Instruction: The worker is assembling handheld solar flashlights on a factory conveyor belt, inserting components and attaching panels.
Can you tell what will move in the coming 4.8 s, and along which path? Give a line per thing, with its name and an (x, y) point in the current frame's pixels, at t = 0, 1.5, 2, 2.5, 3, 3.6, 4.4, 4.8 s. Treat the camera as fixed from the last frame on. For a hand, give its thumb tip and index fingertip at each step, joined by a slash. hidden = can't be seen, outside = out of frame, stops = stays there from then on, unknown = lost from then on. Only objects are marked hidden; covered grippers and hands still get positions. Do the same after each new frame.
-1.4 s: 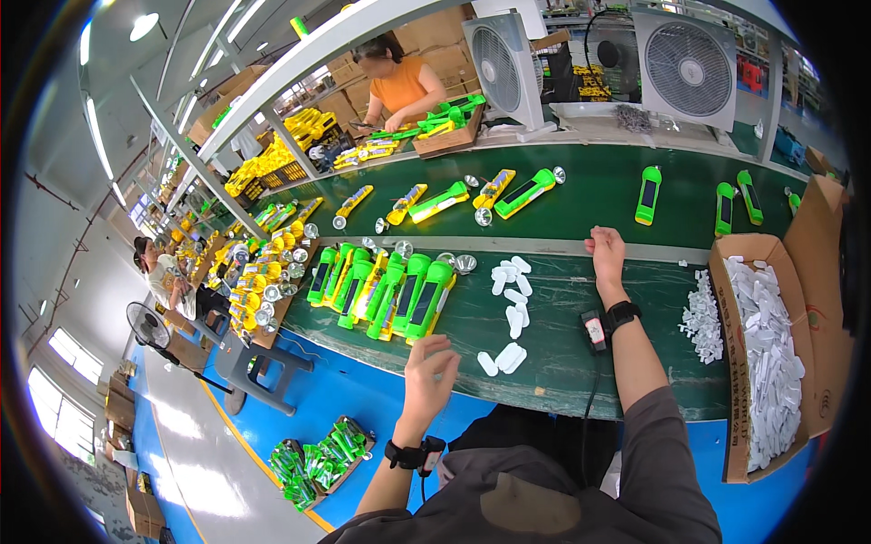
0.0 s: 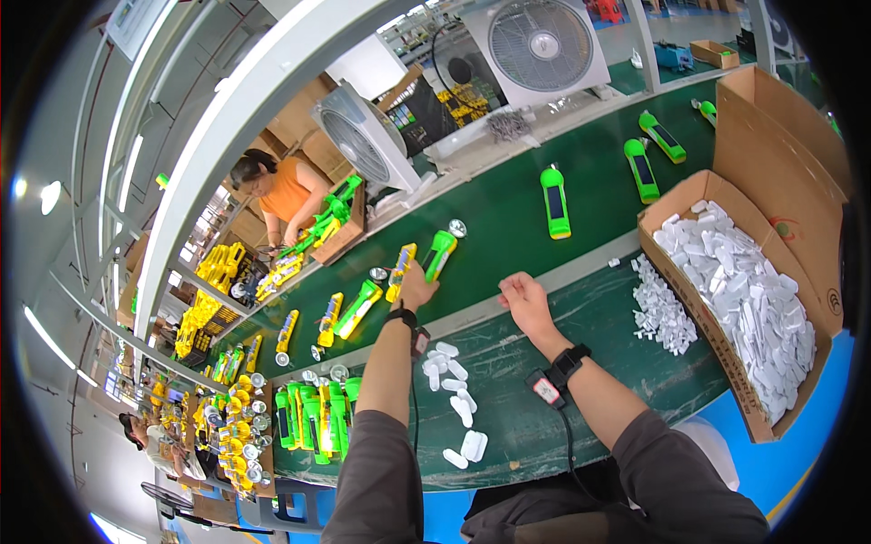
green and yellow solar flashlight: (437, 257) (446, 309) (446, 309) (438, 321) (446, 326) (455, 321) stops
left hand: (439, 284)/(413, 261) (449, 319)/(457, 304) (445, 318)/(456, 303) (431, 320)/(454, 305) (444, 321)/(461, 310) (456, 326)/(466, 313) (446, 326)/(460, 318) (456, 327)/(459, 314)
right hand: (503, 283)/(502, 288) (476, 330)/(476, 299) (480, 314)/(480, 294) (473, 334)/(468, 303) (476, 317)/(466, 311) (485, 315)/(476, 316) (477, 312)/(461, 319) (479, 317)/(461, 317)

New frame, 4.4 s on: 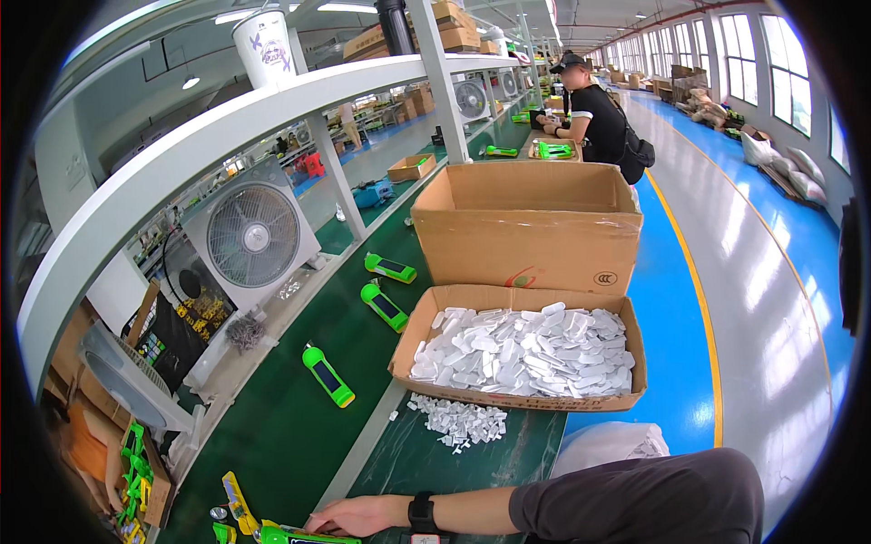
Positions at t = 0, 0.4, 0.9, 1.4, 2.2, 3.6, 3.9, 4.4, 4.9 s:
green and yellow solar flashlight: (306, 537) (314, 537) (313, 540) (310, 538) (306, 528) (303, 532) (300, 528) (285, 534) (284, 534)
left hand: outside/(310, 532) (313, 541)/(306, 528) (313, 542)/(304, 527) (312, 542)/(304, 528) (323, 536)/(292, 523) outside/(295, 529) (315, 540)/(294, 524) outside/(293, 532) (298, 530)/(294, 514)
right hand: (318, 521)/(310, 533) (322, 523)/(309, 532) outside/(308, 529) outside/(301, 528) (331, 534)/(310, 513) (324, 529)/(314, 520) (321, 527)/(315, 520) (315, 542)/(310, 534) outside/(303, 538)

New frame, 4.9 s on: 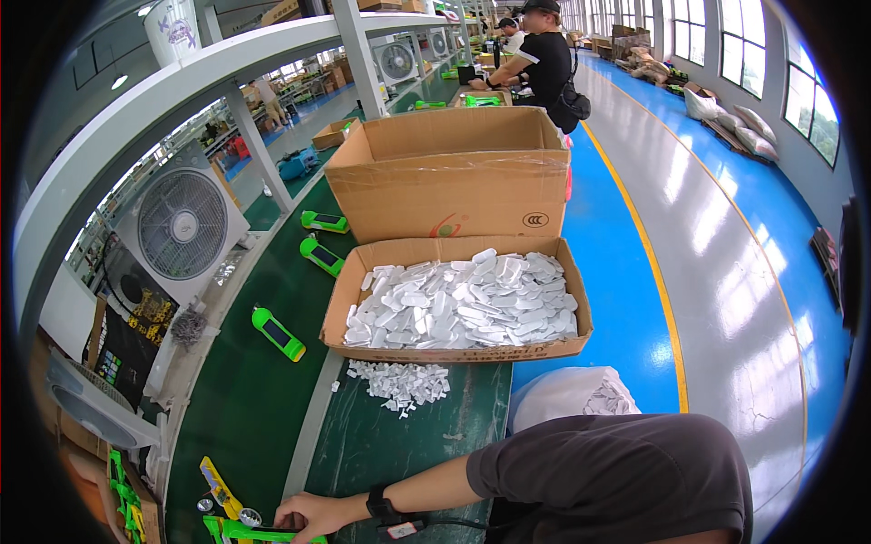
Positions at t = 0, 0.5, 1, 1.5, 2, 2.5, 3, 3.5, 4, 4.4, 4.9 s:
green and yellow solar flashlight: (261, 533) (266, 532) (276, 533) outside (273, 542) (277, 537) (285, 534) (282, 529) (279, 529) (272, 530) (272, 534)
white oval plastic cover: hidden hidden hidden hidden hidden hidden (317, 505) (329, 478) (271, 537) outside (264, 540)
left hand: (273, 526)/(266, 510) (282, 505)/(271, 490) (275, 531)/(271, 522) outside/(278, 539) (273, 538)/(280, 525) (277, 541)/(276, 528) (285, 537)/(280, 527) (281, 530)/(277, 520) (297, 525)/(271, 517) stops
right hand: outside/(280, 533) outside/(288, 534) (283, 498)/(278, 493) outside outside (353, 504)/(330, 510) (326, 507)/(320, 505) (334, 477)/(335, 469) (269, 537)/(268, 527) (278, 543)/(279, 537) (272, 538)/(276, 532)

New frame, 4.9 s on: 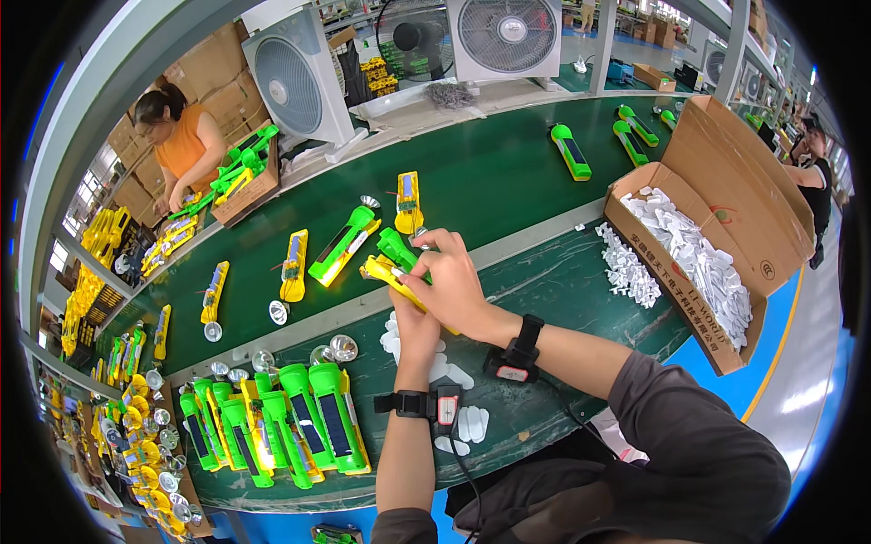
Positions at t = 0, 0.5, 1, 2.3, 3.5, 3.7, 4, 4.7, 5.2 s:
green and yellow solar flashlight: (407, 276) (407, 273) (415, 282) (419, 286) (413, 293) (414, 292) (430, 291) (421, 298) (422, 313)
white oval plastic cover: (399, 273) (403, 281) (399, 282) (404, 279) (400, 287) (403, 285) (420, 285) hidden hidden
left hand: (439, 284)/(414, 263) (444, 288)/(410, 261) (417, 284)/(416, 269) (399, 276)/(426, 267) (392, 279)/(408, 268) (396, 279)/(410, 265) (412, 278)/(424, 264) (399, 281)/(416, 268) (373, 285)/(405, 272)
right hand: (410, 278)/(419, 277) (409, 281)/(418, 277) (448, 310)/(447, 279) (457, 315)/(450, 291) (451, 328)/(442, 294) (452, 329)/(443, 293) (460, 328)/(452, 292) (462, 329)/(449, 294) (464, 347)/(454, 322)

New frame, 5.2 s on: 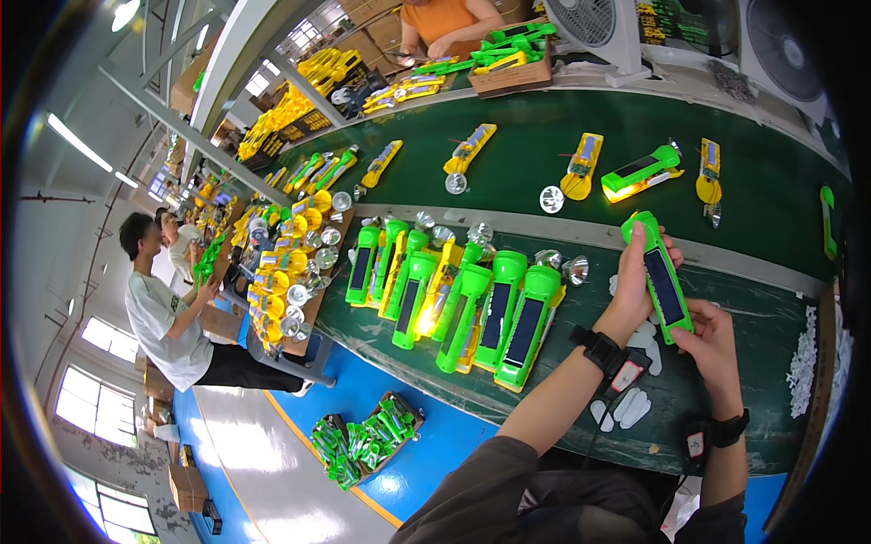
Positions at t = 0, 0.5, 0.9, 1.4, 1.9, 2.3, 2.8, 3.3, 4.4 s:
green and yellow solar flashlight: (659, 276) (655, 281) (654, 283) (659, 287) (664, 290) (686, 266) (692, 259) (677, 264) (681, 256)
left hand: (632, 222)/(662, 228) (614, 219)/(669, 226) (615, 217)/(662, 236) (625, 218)/(670, 237) (638, 219)/(682, 241) (695, 276)/(703, 248) (702, 278)/(705, 246) (689, 262)/(692, 246) (692, 270)/(686, 240)
right hand: (673, 334)/(677, 304) (654, 353)/(669, 319) (654, 354)/(669, 317) (667, 337)/(670, 317) (665, 338)/(663, 323) (703, 302)/(681, 302) (711, 303)/(691, 307) (705, 300)/(673, 319) (777, 274)/(780, 273)

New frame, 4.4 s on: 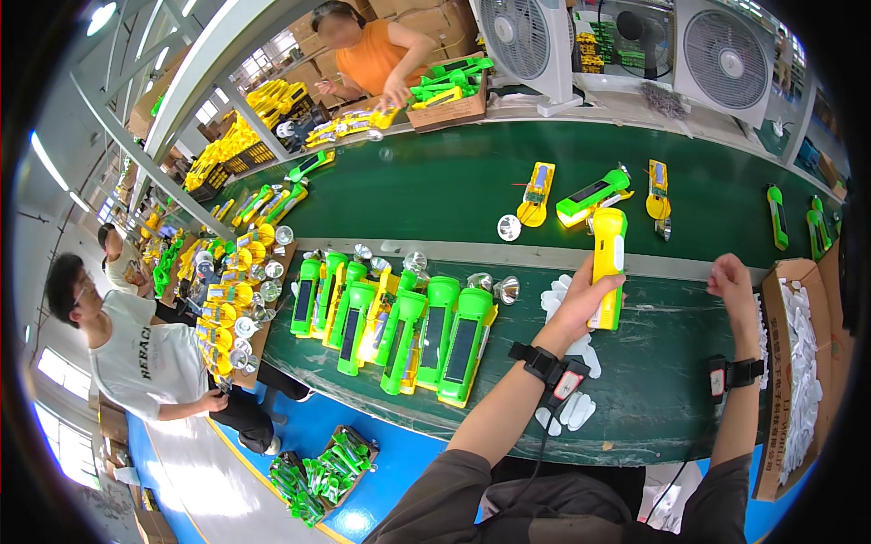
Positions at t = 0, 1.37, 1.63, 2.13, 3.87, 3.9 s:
green and yellow solar flashlight: (608, 268) (613, 287) (617, 288) (624, 286) (589, 255) (594, 255)
left hand: (620, 279)/(613, 252) (632, 313)/(624, 251) (634, 314)/(625, 253) (635, 312)/(629, 254) (587, 258)/(589, 241) (587, 257)/(588, 238)
right hand: (712, 270)/(714, 270) (638, 264)/(636, 251) (642, 260)/(640, 243) (646, 262)/(640, 246) (613, 286)/(610, 243) (610, 289)/(612, 242)

